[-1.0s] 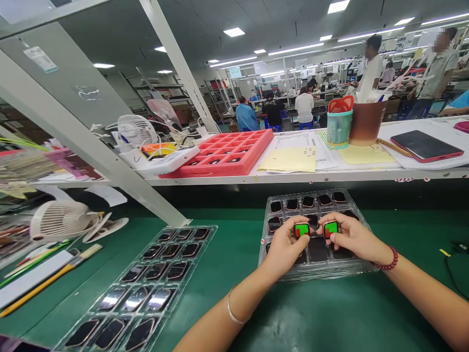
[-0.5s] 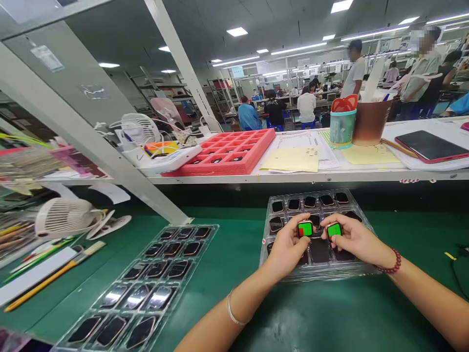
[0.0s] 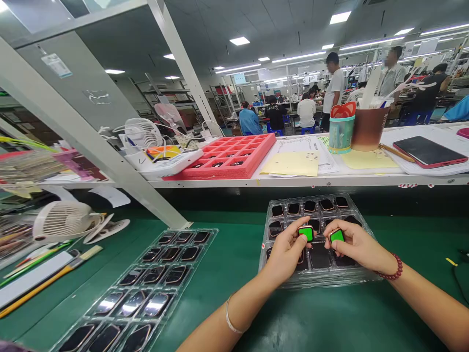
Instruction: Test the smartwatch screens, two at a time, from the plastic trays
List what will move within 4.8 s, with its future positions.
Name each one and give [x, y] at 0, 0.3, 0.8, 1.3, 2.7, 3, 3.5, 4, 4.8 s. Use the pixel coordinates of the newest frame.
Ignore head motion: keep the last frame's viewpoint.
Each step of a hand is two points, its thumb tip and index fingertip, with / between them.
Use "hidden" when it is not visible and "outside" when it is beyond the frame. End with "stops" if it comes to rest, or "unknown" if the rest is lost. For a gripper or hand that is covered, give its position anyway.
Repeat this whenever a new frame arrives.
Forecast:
smartwatch with rose-gold rim: [306, 234] [305, 232] [304, 234] [302, 234] [300, 225] [294, 218] [307, 232] [310, 235] [311, 238]
smartwatch with rose-gold rim: [336, 237] [333, 233] [333, 234] [332, 234] [336, 219] [345, 216] [336, 230] stops
left hand: [308, 235]/[310, 219] [308, 245]/[309, 217] [310, 243]/[309, 219] [310, 241]/[308, 221] [310, 236]/[304, 214] [288, 213]/[307, 220] [314, 245]/[311, 220] [315, 244]/[315, 224] [313, 251]/[317, 226]
right hand: [331, 245]/[326, 238] [334, 244]/[323, 229] [333, 247]/[322, 227] [332, 242]/[320, 227] [343, 217]/[328, 220] [348, 209]/[330, 220] [332, 245]/[324, 222] [332, 245]/[324, 230] [333, 244]/[325, 228]

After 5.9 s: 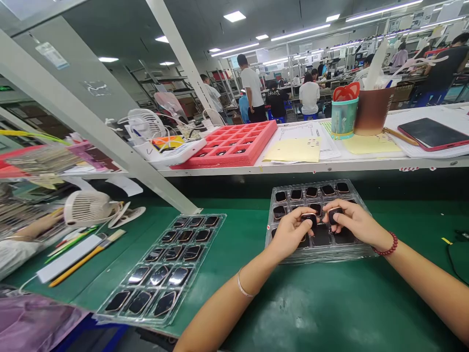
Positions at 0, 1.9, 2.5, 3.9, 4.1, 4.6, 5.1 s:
smartwatch with rose-gold rim: [309, 221] [293, 324] [307, 229] [285, 239] [302, 219] [302, 217] [306, 212]
smartwatch with rose-gold rim: [335, 216] [340, 228] [392, 307] [366, 233] [332, 221] [328, 223] [326, 216]
left hand: [314, 221]/[316, 214] outside/[331, 318] [318, 232]/[316, 221] [291, 259]/[299, 212] [308, 220]/[309, 206] [307, 224]/[310, 210] [306, 216]/[308, 200]
right hand: [331, 218]/[323, 210] [347, 220]/[327, 212] [419, 312]/[359, 271] [355, 250]/[337, 216] [329, 221]/[319, 211] [328, 228]/[317, 215] [329, 219]/[320, 202]

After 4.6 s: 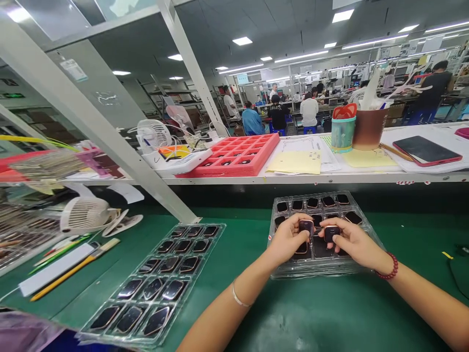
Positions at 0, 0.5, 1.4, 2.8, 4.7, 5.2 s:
smartwatch with rose-gold rim: [306, 228] [310, 222] [314, 226] [320, 244] hidden hidden
smartwatch with rose-gold rim: [331, 234] [329, 227] [325, 232] [346, 241] hidden hidden
clear plastic tray of smartwatches: [321, 231] [321, 231] [321, 231] [321, 231] [155, 273] [157, 273]
left hand: [311, 234]/[313, 221] [309, 226]/[311, 210] [317, 236]/[316, 220] [326, 237]/[327, 239] [135, 309]/[134, 309] [133, 312]/[133, 329]
right hand: [331, 239]/[320, 226] [332, 230]/[322, 212] [328, 236]/[319, 222] [342, 233]/[338, 235] unknown

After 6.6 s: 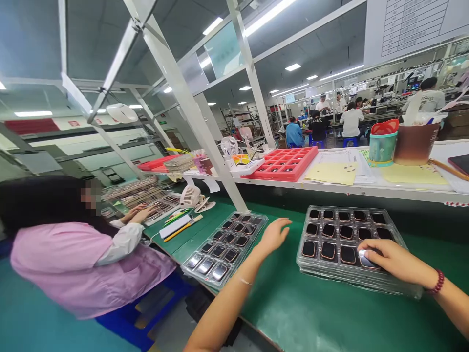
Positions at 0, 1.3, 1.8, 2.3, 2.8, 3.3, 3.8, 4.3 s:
smartwatch with rose-gold rim: [314, 213] [339, 225] [337, 228] [333, 227] [330, 226] [337, 225] [338, 227] [337, 230]
smartwatch with rose-gold rim: [369, 258] [355, 228] [360, 233] stops
left hand: [288, 228]/[292, 223] [340, 226]/[347, 220] [338, 238]/[344, 223] [338, 229]/[339, 223] [336, 223]/[337, 223] [335, 224]/[344, 221] [339, 229]/[345, 221] [339, 230]/[344, 225]
right hand: [364, 253]/[361, 258] [358, 228]/[350, 222] [358, 239]/[352, 225] [357, 236]/[352, 227] [359, 231]/[352, 229] [364, 227]/[353, 230] [360, 234]/[354, 227] [358, 244]/[350, 229]

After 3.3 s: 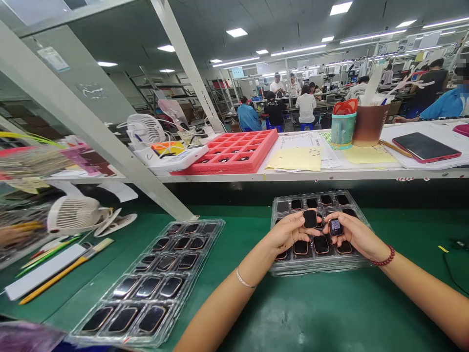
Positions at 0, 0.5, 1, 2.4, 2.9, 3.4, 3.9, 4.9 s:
smartwatch with rose-gold rim: [310, 219] [311, 221] [310, 224] [308, 229] [308, 225] [307, 225] [309, 227] [309, 230]
left hand: [307, 218]/[315, 211] [312, 222]/[316, 211] [312, 223]/[316, 216] [314, 227]/[316, 223] [315, 229]/[316, 219] [313, 233]/[315, 221] [312, 223]/[315, 217] [313, 227]/[318, 223]
right hand: [337, 216]/[325, 220] [333, 223]/[325, 216] [331, 233]/[322, 219] [328, 229]/[323, 226] [328, 234]/[323, 222] [330, 234]/[322, 222] [331, 225]/[323, 221] [329, 227]/[322, 227]

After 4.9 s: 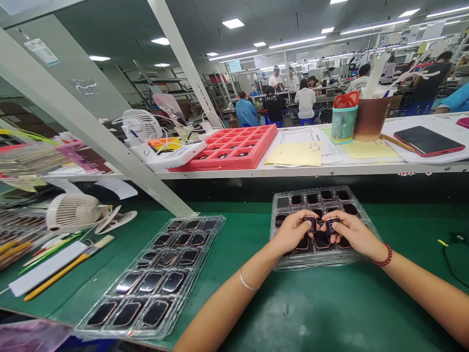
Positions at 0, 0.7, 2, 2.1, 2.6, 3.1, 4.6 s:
left hand: [314, 223]/[319, 218] [314, 223]/[319, 218] [314, 231]/[317, 214] [315, 228]/[317, 214] [313, 229]/[317, 214] [307, 232]/[318, 215] [316, 226]/[317, 219]
right hand: [330, 223]/[323, 222] [329, 223]/[323, 221] [330, 227]/[322, 215] [331, 226]/[322, 216] [331, 228]/[322, 215] [334, 232]/[322, 215] [331, 228]/[321, 218]

